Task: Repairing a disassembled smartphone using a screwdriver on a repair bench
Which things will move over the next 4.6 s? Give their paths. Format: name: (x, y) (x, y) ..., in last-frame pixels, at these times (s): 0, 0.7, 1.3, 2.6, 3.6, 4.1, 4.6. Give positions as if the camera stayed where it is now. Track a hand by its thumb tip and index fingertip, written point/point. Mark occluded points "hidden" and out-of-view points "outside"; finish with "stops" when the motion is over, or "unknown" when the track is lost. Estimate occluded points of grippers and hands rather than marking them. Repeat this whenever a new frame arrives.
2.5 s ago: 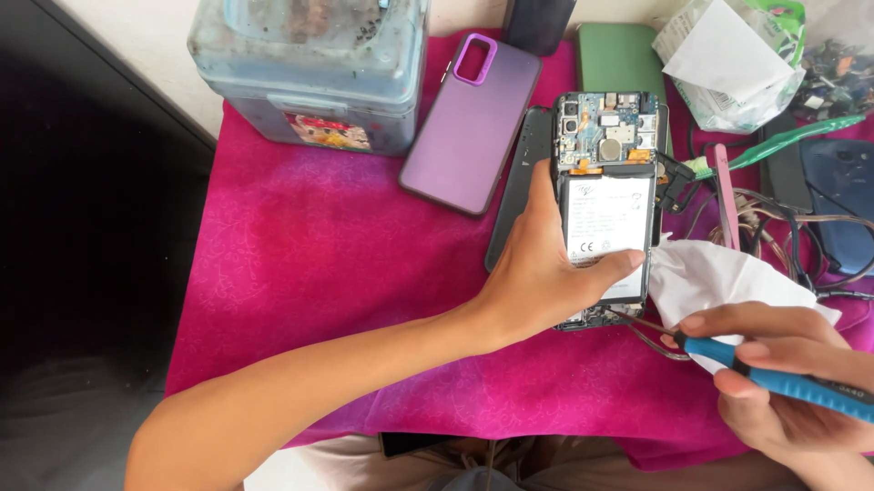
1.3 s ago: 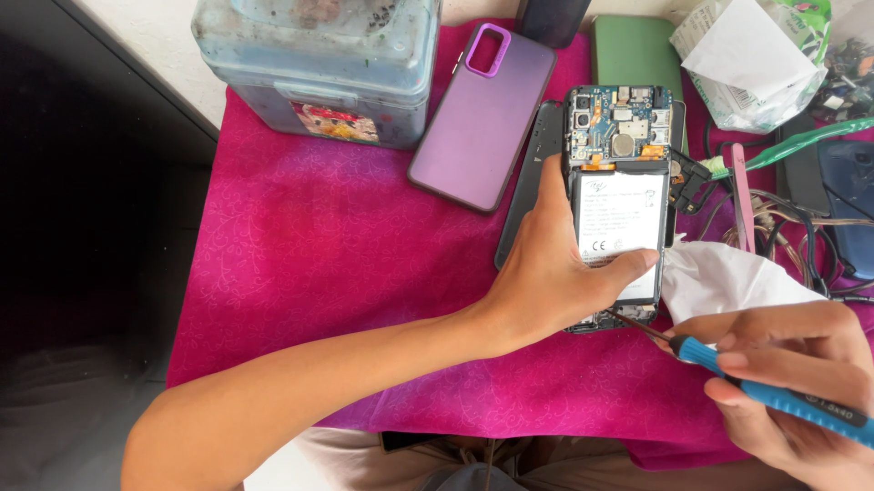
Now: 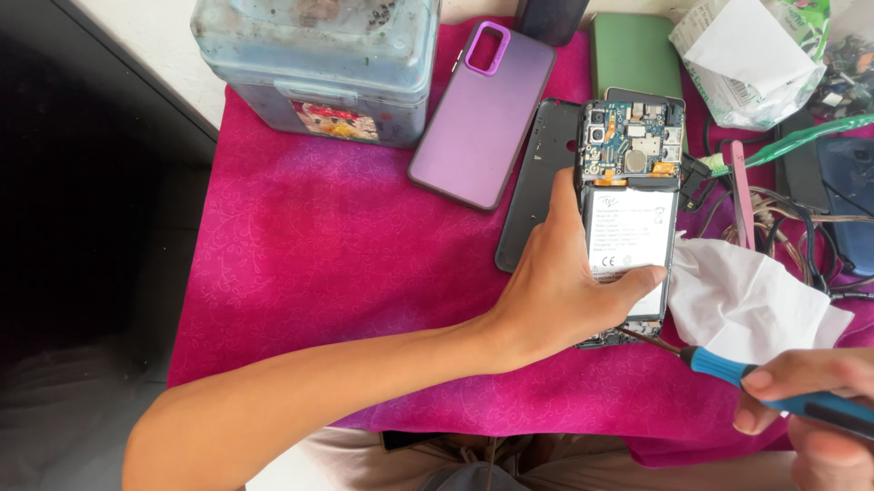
opened smartphone with exposed battery: (628, 221) (640, 227) (634, 233) (625, 237) (620, 238) stops
blue precision screwdriver: (765, 385) (755, 406) (759, 400) (762, 388) (755, 390) (752, 388) (746, 381)
left hand: (650, 271)/(610, 190) (650, 281)/(613, 216) (650, 284)/(612, 216) (645, 281)/(609, 211) stops
right hand: (809, 413)/(756, 379) (813, 472)/(796, 463) (782, 410)/(772, 435) (837, 416)/(839, 380) (837, 426)/(841, 390) (827, 421)/(830, 382) (850, 402)/(824, 382)

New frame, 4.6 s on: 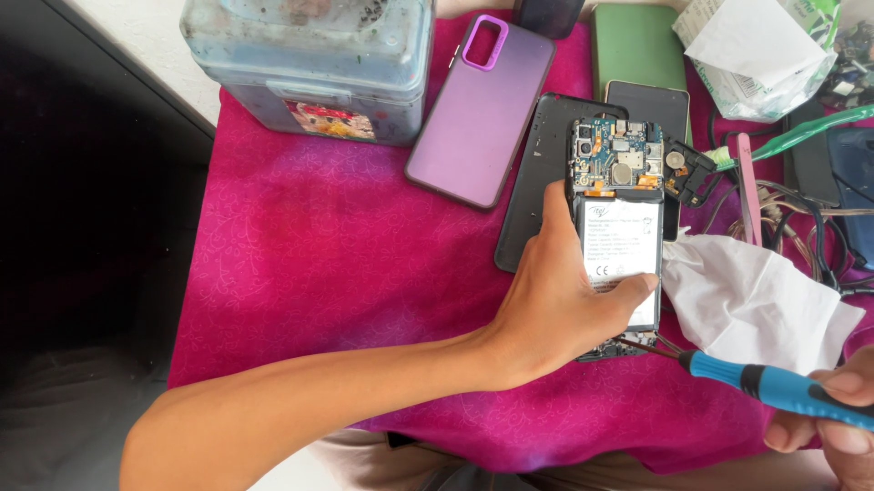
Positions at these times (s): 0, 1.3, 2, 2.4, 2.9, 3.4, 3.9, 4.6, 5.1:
opened smartphone with exposed battery: (617, 237) (617, 240) (608, 213) (618, 221) (607, 207) (607, 167) (598, 145) (556, 114) (598, 116)
blue precision screwdriver: (754, 381) (789, 403) (680, 358) (657, 357) (652, 325) (601, 376) (629, 360) (659, 281) (794, 270)
left hand: (642, 277)/(605, 205) (643, 278)/(601, 211) (630, 253)/(588, 193) (633, 257)/(604, 191) (603, 212)/(582, 148) (604, 171)/(581, 103) (594, 148)/(569, 77) (552, 113)/(519, 56) (612, 216)/(553, 50)
right hand: (862, 402)/(835, 381) (813, 367)/(773, 391) (639, 343)/(635, 328) (668, 350)/(646, 321) (642, 303)/(614, 299) (567, 367)/(541, 346) (614, 343)/(574, 322) (633, 275)/(615, 243) (850, 324)/(819, 271)

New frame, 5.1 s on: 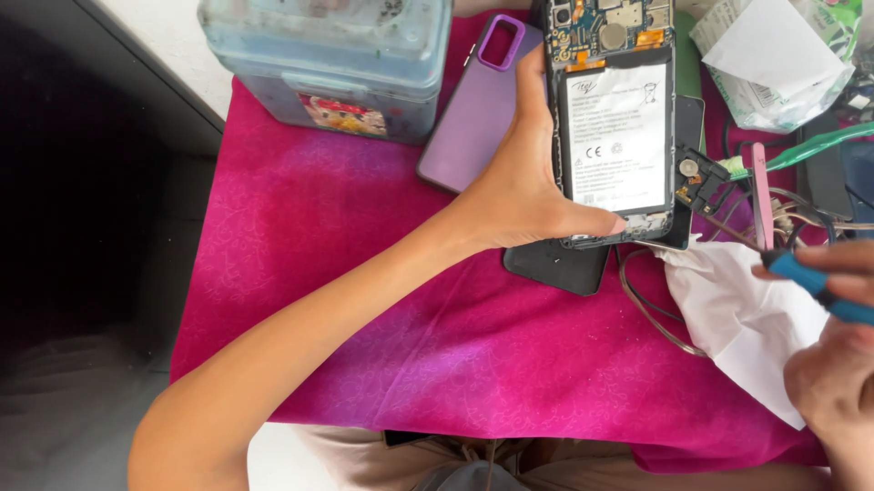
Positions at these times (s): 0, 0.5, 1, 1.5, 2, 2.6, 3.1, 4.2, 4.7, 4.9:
opened smartphone with exposed battery: (616, 115) (631, 133) (639, 139) (638, 139) (639, 139) (655, 146) (664, 152) (665, 160) (644, 153) (640, 152)
blue precision screwdriver: (806, 276) (770, 337) (765, 339) (766, 341) (763, 342) (764, 355) (771, 357) (772, 363) (760, 352) (757, 344)
left hand: (625, 216)/(573, 46) (624, 227)/(589, 59) (629, 233)/(597, 64) (632, 233)/(595, 64) (631, 235)/(596, 67) (643, 240)/(611, 72) (637, 246)/(622, 83) (647, 254)/(625, 101) (641, 244)/(606, 93) (636, 243)/(603, 95)
right hand: (861, 331)/(830, 278) (774, 368)/(759, 326) (766, 366)/(754, 328) (766, 365)/(757, 329) (764, 370)/(750, 333) (751, 367)/(738, 344) (772, 364)/(767, 350) (812, 402)/(784, 369) (789, 403)/(809, 380) (844, 384)/(794, 369)

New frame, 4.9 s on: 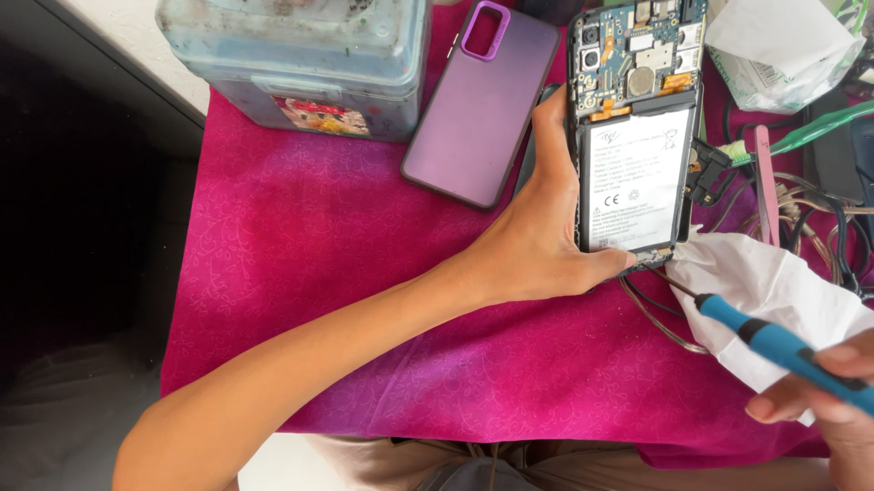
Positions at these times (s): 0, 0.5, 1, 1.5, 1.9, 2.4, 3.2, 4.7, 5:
opened smartphone with exposed battery: (632, 147) (628, 146) (624, 146) (625, 147) (624, 146) (626, 144) (561, 58) stops
blue precision screwdriver: (765, 337) (771, 326) (773, 326) (773, 327) (779, 321) (786, 312) (785, 285) (713, 234) (717, 232)
left hand: (631, 244)/(590, 87) (636, 242)/(589, 91) (635, 244)/(585, 93) (635, 246)/(583, 94) (635, 246)/(584, 97) (634, 247)/(583, 95) (608, 151)/(498, 13) (600, 143)/(499, 19) (598, 146)/(500, 20)
right hand: (857, 377)/(804, 362) (848, 386)/(820, 344) (857, 409)/(823, 343) (829, 390)/(825, 332) (864, 390)/(831, 333) (865, 354)/(823, 314) (845, 280)/(732, 260) (619, 265)/(703, 224) (610, 271)/(700, 222)

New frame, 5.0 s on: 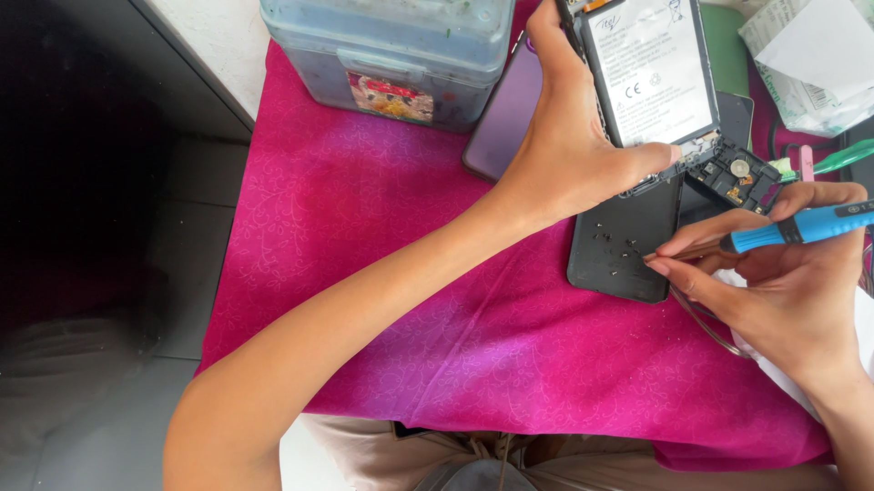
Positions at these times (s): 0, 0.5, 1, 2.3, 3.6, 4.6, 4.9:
opened smartphone with exposed battery: (650, 59) (652, 67) (692, 100) (722, 123) (745, 137) (740, 154) (739, 153)
blue precision screwdriver: (784, 233) (807, 239) hidden (825, 295) (812, 335) (805, 317) (801, 335)
left hand: (675, 143)/(594, 14) (678, 154)/(592, 12) (706, 198)/(644, 24) (710, 222)/(661, 36) (709, 237)/(699, 39) (716, 226)/(689, 63) (718, 225)/(682, 61)
right hand: (665, 267)/(769, 223) (720, 242)/(719, 236) unknown

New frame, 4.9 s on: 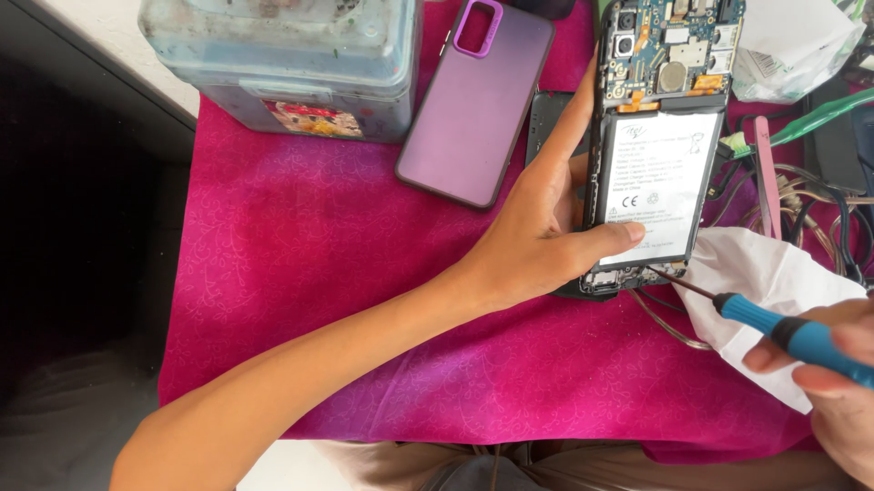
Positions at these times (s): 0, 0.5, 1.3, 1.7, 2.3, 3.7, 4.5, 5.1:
opened smartphone with exposed battery: (661, 151) (652, 144) (639, 139) (635, 139) (636, 137) (632, 140) stops
blue precision screwdriver: (776, 326) (778, 314) (776, 304) (775, 298) (773, 311) (778, 322) (777, 311) (776, 321)
left hand: (645, 230)/(596, 57) (640, 223)/(589, 54) (635, 214)/(582, 52) (633, 214)/(577, 55) (633, 212)/(575, 55) (635, 214)/(575, 62) stops
right hand: (799, 361)/(790, 347) (842, 348)/(811, 326) (842, 368)/(834, 309) outside/(866, 304) (841, 350)/(809, 342) (739, 310)/(736, 294) (745, 312)/(738, 278) (753, 332)/(802, 311)

